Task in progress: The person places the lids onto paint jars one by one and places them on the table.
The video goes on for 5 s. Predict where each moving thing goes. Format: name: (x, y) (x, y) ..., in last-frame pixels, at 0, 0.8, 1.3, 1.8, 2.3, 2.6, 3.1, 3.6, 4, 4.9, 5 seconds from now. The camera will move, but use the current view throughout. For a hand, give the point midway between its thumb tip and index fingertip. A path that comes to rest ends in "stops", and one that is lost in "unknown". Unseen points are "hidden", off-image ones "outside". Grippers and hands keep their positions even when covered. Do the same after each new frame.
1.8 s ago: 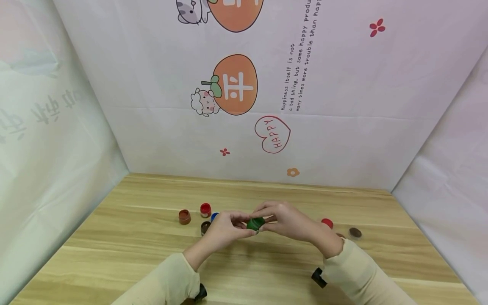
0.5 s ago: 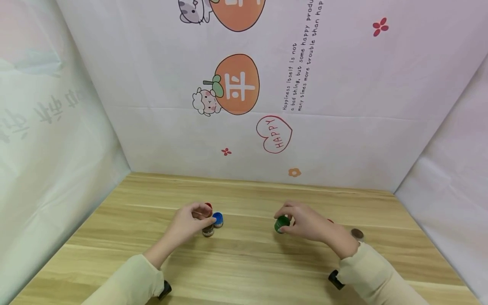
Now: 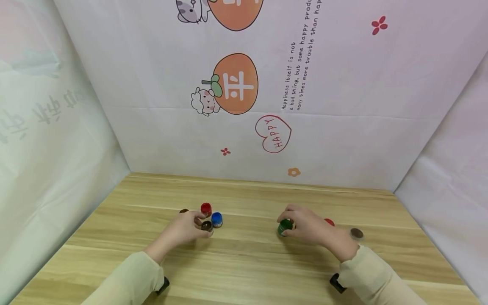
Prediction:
dark brown paint jar: (207, 228) (207, 228) (207, 230) (212, 234) (220, 232) (227, 227) (232, 221) (236, 222) (240, 222) (251, 223) (251, 223)
dark brown lid: (357, 233) (357, 233) (357, 233) (357, 233) (356, 232) (356, 232) (356, 231) (356, 232) (351, 224) (313, 211) (306, 210)
left hand: (213, 226) (213, 232) (213, 234) (218, 237) (227, 236) (233, 231) (238, 224) (242, 225) (246, 224) (256, 225) (257, 225)
right hand: (285, 229) (285, 232) (285, 230) (294, 222) (318, 217) (336, 220) (355, 231) (357, 234) (352, 227) (312, 212) (305, 212)

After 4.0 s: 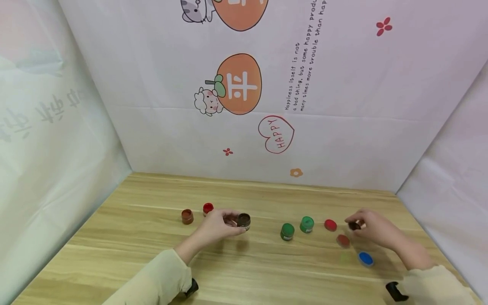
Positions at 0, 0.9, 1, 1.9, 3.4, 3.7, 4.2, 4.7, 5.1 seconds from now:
dark brown paint jar: (244, 222) (254, 223) (255, 223) (258, 226) (260, 227) (260, 228) (260, 227) (262, 236) (259, 228)
dark brown lid: (354, 225) (317, 212) (310, 211) (271, 217) (265, 223) (265, 224) (265, 223) (265, 229) (263, 224)
left hand: (249, 224) (259, 225) (260, 226) (264, 228) (268, 231) (268, 231) (268, 230) stops
right hand: (355, 228) (316, 213) (309, 213) (271, 221) (264, 227) (264, 227) (264, 227) (265, 233) (262, 230)

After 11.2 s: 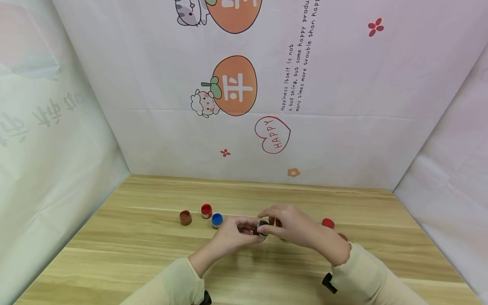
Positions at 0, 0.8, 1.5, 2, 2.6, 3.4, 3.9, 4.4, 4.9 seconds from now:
dark brown paint jar: (260, 231) (259, 231) (260, 232) (258, 231) (257, 232) (256, 236) (250, 242) (250, 254) (250, 255)
dark brown lid: (264, 225) (263, 227) (264, 228) (263, 227) (262, 228) (258, 232) (251, 238) (251, 250) (250, 250)
left hand: (267, 232) (267, 232) (267, 231) (266, 232) (265, 234) (263, 238) (258, 245) (256, 257) (254, 259)
right hand: (263, 225) (263, 231) (265, 232) (263, 232) (262, 231) (278, 222) (309, 215) (326, 220) (330, 222)

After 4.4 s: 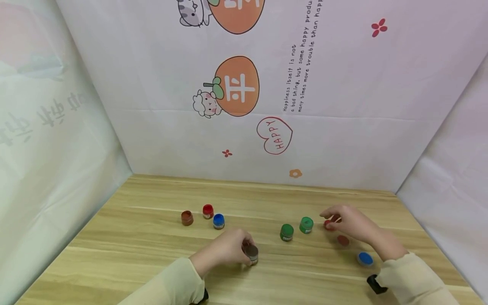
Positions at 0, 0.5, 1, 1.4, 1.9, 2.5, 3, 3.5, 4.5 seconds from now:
red paint jar: (208, 211) (208, 211) (208, 211) (208, 211) (208, 211) (208, 211) (209, 208) (211, 202) (231, 199)
red lid: (329, 225) (329, 224) (329, 225) (330, 224) (329, 225) (329, 226) (329, 224) (326, 217) (307, 210)
left hand: (257, 258) (256, 260) (254, 245) (235, 212) (218, 205) (214, 211) (214, 211) (217, 204) (237, 202)
right hand: (328, 222) (332, 223) (330, 226) (332, 228) (332, 228) (331, 229) (331, 227) (328, 220) (309, 213)

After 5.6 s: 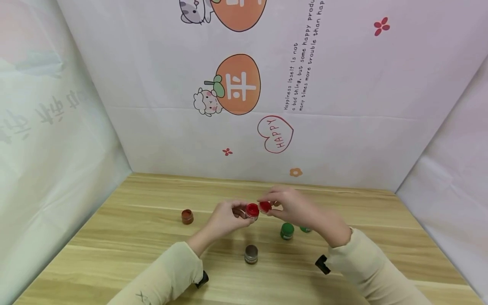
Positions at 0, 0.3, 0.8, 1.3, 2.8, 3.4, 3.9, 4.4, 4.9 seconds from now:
red paint jar: (252, 212) (255, 216) (257, 219) (258, 219) stops
red lid: (265, 206) (260, 210) (260, 215) (262, 214) stops
left hand: (259, 215) (263, 218) (264, 221) (267, 223) stops
right hand: (268, 209) (263, 213) (263, 218) (263, 215) (272, 216) (268, 219) (266, 211) (270, 217) (268, 216)

